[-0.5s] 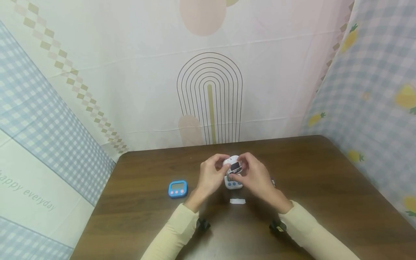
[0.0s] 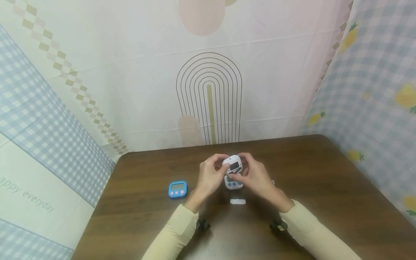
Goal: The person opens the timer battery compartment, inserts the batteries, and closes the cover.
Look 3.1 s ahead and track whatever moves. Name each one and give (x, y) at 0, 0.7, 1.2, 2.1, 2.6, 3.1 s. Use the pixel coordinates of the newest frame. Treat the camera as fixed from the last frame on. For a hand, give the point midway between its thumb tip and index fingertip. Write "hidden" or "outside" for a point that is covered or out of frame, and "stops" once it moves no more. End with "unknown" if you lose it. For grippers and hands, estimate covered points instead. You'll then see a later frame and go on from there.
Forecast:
right hand: (235, 166) (235, 167) (235, 167) (236, 164) (236, 163) (239, 180)

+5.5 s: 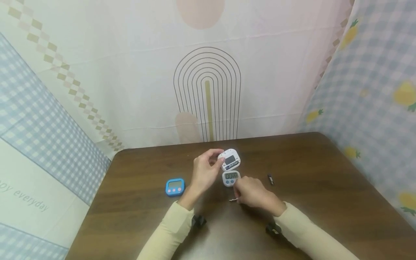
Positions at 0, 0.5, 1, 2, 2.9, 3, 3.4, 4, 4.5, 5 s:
white battery cover: (234, 199) (233, 193) (233, 182) (234, 167) stops
right hand: (240, 199) (237, 193) (231, 183) (237, 168) (234, 164) stops

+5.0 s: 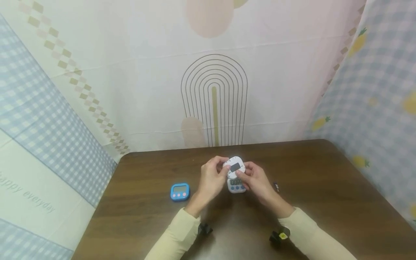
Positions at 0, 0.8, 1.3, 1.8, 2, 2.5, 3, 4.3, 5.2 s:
white digital timer: (234, 167) (225, 166) (225, 166) (226, 161) (225, 160) (218, 165) (213, 172) (213, 184) (213, 186)
left hand: (230, 163) (223, 160) (219, 159) (223, 163) (224, 164) (218, 167) (213, 174) (213, 187) (212, 187)
right hand: (238, 170) (221, 167) (220, 168) (226, 157) (224, 157) (219, 163) (218, 172) (219, 184) (219, 190)

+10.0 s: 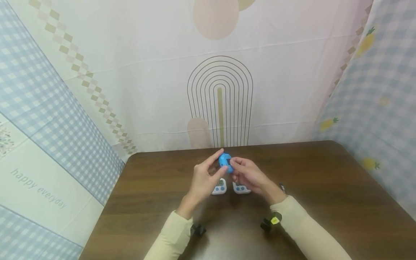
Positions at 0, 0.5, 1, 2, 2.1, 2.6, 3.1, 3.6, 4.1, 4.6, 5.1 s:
left hand: (227, 158) (223, 159) (222, 160) (222, 160) (222, 160) (222, 161) (222, 161) (222, 162) (221, 161) (221, 161) (218, 159)

